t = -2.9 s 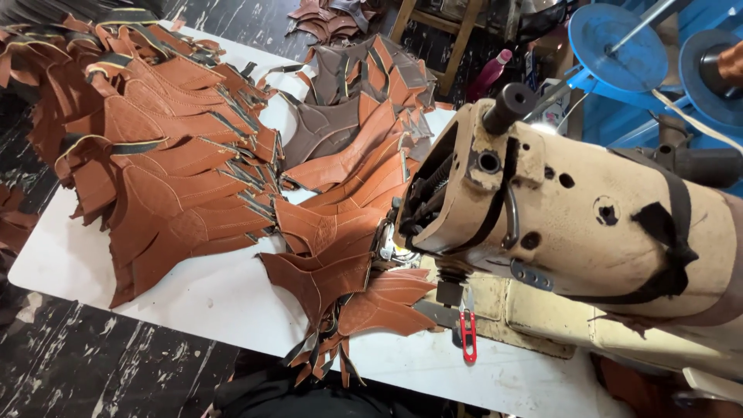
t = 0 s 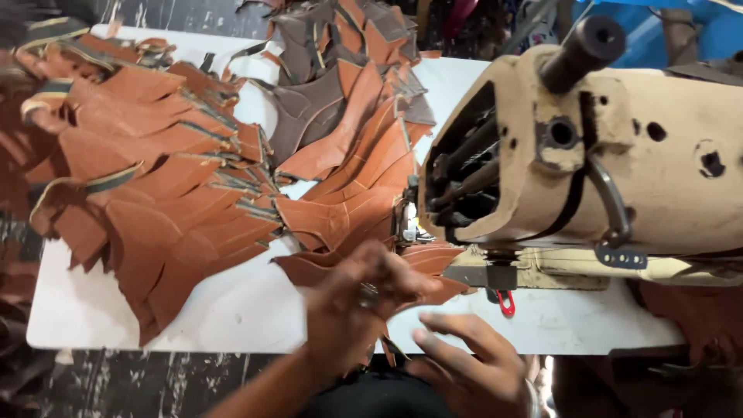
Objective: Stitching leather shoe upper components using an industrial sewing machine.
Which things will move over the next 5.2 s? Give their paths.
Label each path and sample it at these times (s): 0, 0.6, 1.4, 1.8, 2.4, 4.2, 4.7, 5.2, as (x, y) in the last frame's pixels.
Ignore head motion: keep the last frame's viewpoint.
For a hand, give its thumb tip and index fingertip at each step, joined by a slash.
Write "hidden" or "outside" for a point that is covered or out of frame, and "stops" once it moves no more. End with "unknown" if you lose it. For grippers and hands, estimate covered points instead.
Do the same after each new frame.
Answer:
red thread snips: (505, 301) hidden hidden hidden hidden hidden outside (622, 385)
left hand: (359, 267)/(384, 273) (352, 249)/(345, 232) (417, 285)/(412, 283) (362, 293)/(363, 285) (447, 310)/(465, 298) (368, 396)/(377, 399) (432, 382)/(420, 382) (529, 352)/(525, 349)
right hand: (400, 359)/(407, 324) (430, 291)/(431, 279) (464, 245)/(440, 229) (468, 259)/(463, 237) (494, 264)/(501, 241) unknown

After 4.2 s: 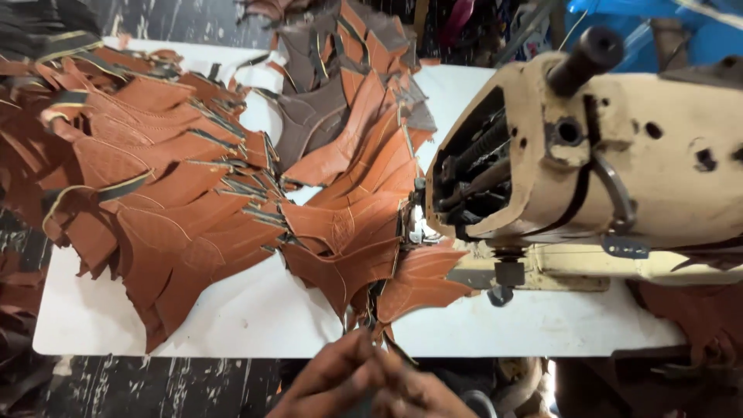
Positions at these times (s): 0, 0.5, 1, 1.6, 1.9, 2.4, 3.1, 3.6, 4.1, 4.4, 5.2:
red thread snips: hidden outside (635, 376) (592, 317) (570, 287) stops
tan leather shoe upper: (339, 271) (339, 271) (339, 271) (339, 271) (339, 271) (351, 253) (321, 236) (338, 253) (365, 251) (366, 251) (359, 220)
tan leather shoe upper: hidden hidden hidden hidden hidden hidden hidden hidden (405, 263) (405, 263) (421, 279)
left hand: (382, 379)/(391, 384) (444, 370)/(431, 371) (541, 340)/(536, 338) (512, 301)/(521, 269) (469, 312)/(455, 282) (367, 264)/(356, 216) (352, 242)/(350, 188) (362, 256)/(362, 226) (377, 211)/(383, 195) (376, 227)/(383, 214) (384, 188)/(392, 174)

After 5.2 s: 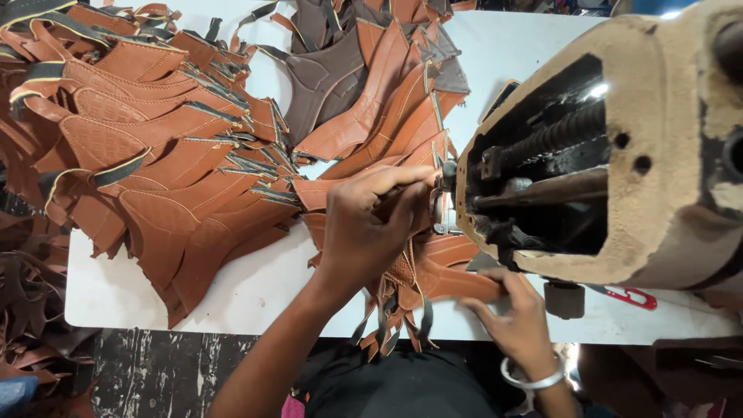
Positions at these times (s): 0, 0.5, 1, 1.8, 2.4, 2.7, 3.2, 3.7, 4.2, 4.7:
tan leather shoe upper: (389, 221) (364, 216) (364, 216) hidden hidden hidden hidden hidden hidden hidden
tan leather shoe upper: (453, 279) (542, 389) (439, 284) (395, 257) (381, 218) (368, 220) stops
tan leather shoe upper: hidden hidden hidden (453, 248) (453, 248) (458, 253) (465, 307) (416, 269) (411, 247) (393, 220)
left hand: (421, 187)/(431, 170) (415, 276)/(403, 250) (437, 274)/(438, 266) (415, 213)/(411, 225) (427, 179)/(413, 179) (441, 293)/(438, 286) (463, 298)/(456, 301) (422, 233)/(414, 247) (420, 207)/(422, 209) (421, 200)/(417, 174)
right hand: (463, 304)/(481, 276) (558, 367)/(541, 354) (441, 280)/(439, 274) (387, 302)/(381, 298) (415, 272)/(413, 261) (470, 270)/(487, 258) (473, 311)/(490, 299) (394, 321)/(397, 316) (388, 306)/(387, 302) (406, 277)/(418, 264)

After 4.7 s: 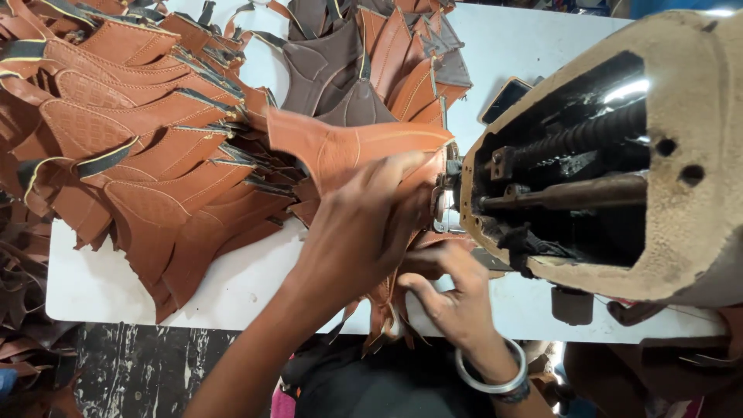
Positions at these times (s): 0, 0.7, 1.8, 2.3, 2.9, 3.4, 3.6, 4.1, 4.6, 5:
tan leather shoe upper: (389, 215) (371, 224) (371, 224) (371, 224) hidden hidden hidden hidden hidden hidden
tan leather shoe upper: (447, 242) (461, 305) (410, 249) (393, 208) (385, 182) stops
tan leather shoe upper: hidden (448, 250) (448, 250) (448, 250) (439, 249) (440, 279) (424, 270) (415, 261) (397, 222) (400, 198)
left hand: (418, 194)/(415, 167) (458, 300)/(453, 286) (415, 218)/(410, 219) (421, 169)/(418, 176) (432, 282)/(412, 265) (443, 279)/(440, 281) (422, 242)/(419, 252) (415, 230)/(404, 245) (423, 196)/(419, 205) (427, 235)/(426, 215)
right hand: (401, 273)/(413, 260) (474, 296)/(491, 287) (379, 306)/(380, 298) (389, 263)/(386, 256) (446, 264)/(470, 243) (466, 276)/(471, 265) (421, 299)/(419, 287) (395, 311)/(398, 315) (394, 264)/(394, 273) (443, 266)/(459, 238)

